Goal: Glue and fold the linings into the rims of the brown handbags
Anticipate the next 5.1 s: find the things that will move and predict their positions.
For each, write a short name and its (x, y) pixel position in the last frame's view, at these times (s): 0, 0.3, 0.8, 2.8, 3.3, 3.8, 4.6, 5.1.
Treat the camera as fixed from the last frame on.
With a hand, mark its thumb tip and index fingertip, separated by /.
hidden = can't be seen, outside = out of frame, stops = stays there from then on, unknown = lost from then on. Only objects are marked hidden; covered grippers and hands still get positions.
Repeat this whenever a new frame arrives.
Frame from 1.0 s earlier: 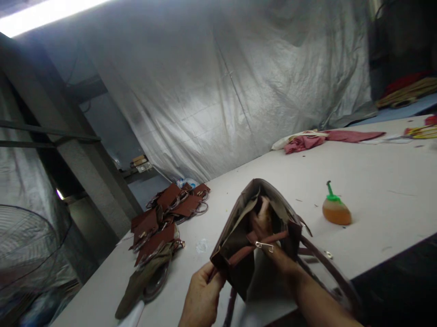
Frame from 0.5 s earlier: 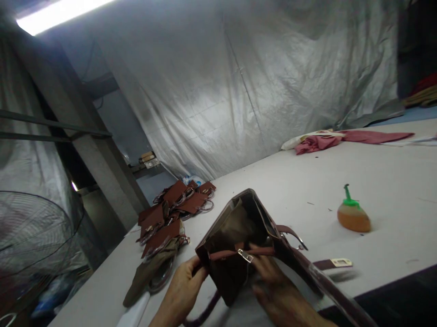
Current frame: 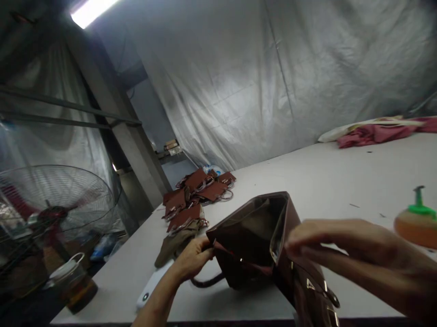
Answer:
brown handbag with olive lining: (258, 245) (261, 253) (263, 256) (270, 252) (239, 245) (256, 251) (267, 252) (266, 251)
left hand: (217, 252)/(228, 249) (221, 252)/(228, 239) (225, 238)/(225, 224) (226, 230)/(228, 236) (233, 224)/(230, 225) (253, 213)/(250, 216) (257, 210)/(253, 217) (256, 211)/(252, 218)
right hand: (307, 259)/(292, 251) (239, 227)/(236, 226) (234, 225)/(239, 231) (260, 201)/(262, 209) unknown

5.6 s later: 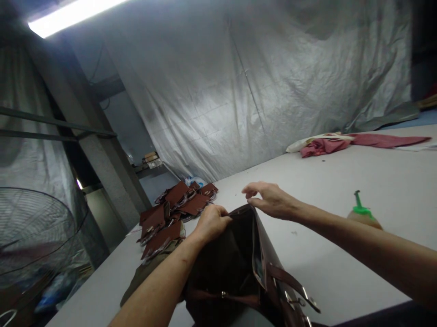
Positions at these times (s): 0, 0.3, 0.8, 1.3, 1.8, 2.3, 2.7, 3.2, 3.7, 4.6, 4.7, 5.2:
left hand: (232, 220)/(232, 222) (231, 221)/(230, 224) (232, 221)/(231, 224) (233, 221)/(232, 225) (239, 218)/(237, 216) (203, 222)/(201, 227) (198, 228)/(203, 211) (209, 226)/(212, 216) (202, 227)/(197, 224) (199, 221)/(200, 224) stops
right hand: (251, 201)/(242, 196) (244, 213)/(243, 214) (242, 212)/(239, 215) (245, 209)/(243, 212) (243, 209)/(243, 212) (253, 205)/(249, 204) (248, 227)/(245, 218) (249, 219)/(253, 215) (251, 218)/(255, 215) (248, 215)/(250, 210) (249, 215)/(247, 210) (234, 214)/(237, 216)

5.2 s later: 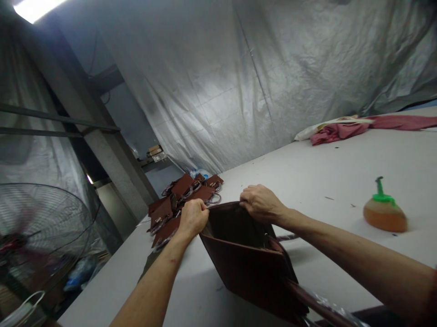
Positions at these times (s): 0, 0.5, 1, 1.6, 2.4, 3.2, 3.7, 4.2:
brown handbag with olive lining: (249, 259) (253, 261) (258, 258) (266, 257) (267, 258) (271, 249) (287, 237) (239, 256)
left hand: (204, 212)/(207, 215) (206, 213)/(209, 215) (219, 224)/(211, 209) (220, 220)/(222, 216) (220, 215)/(220, 214) (190, 208)/(193, 210) (231, 260)/(226, 242) (199, 254)/(199, 250)
right hand: (243, 203)/(246, 206) (224, 208)/(226, 211) (230, 205)/(228, 207) (234, 207)/(225, 206) (228, 210)/(225, 212) (246, 182)/(241, 185) unknown

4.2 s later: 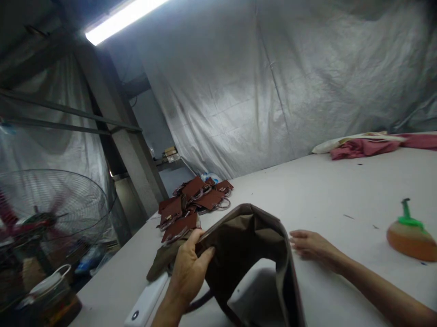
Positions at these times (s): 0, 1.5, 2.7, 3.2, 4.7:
brown handbag with olive lining: (251, 254) (254, 282) (261, 286) (263, 288) (270, 280)
left hand: (214, 248)/(214, 244) (215, 251)/(214, 248) (226, 247)/(227, 248) (227, 250)/(229, 249) (234, 242)/(235, 252)
right hand: (291, 239)/(291, 237) (262, 238)/(258, 243) (256, 226)/(259, 233) (251, 222)/(257, 228) (256, 215)/(252, 220)

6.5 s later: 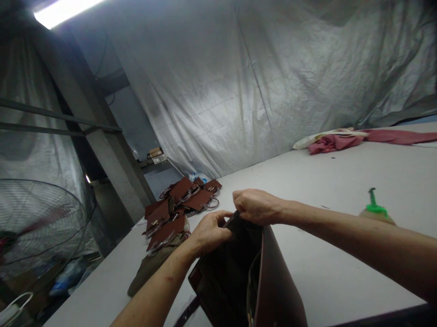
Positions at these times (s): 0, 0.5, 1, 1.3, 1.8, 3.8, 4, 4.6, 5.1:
brown handbag with olive lining: (247, 274) (247, 275) (247, 274) (247, 274) (244, 275) (240, 265) (248, 265) stops
left hand: (229, 237)/(238, 220) (234, 232)/(240, 224) (235, 223)/(235, 219) (236, 221)/(238, 217) (240, 218)/(238, 220) (193, 230)/(192, 216) (204, 230)/(208, 218) (219, 225)/(218, 220) (218, 218)/(216, 221)
right hand: (247, 213)/(245, 217) (243, 212)/(242, 216) (248, 220)/(241, 213) (246, 217)/(241, 214) (240, 217)/(237, 212) unknown

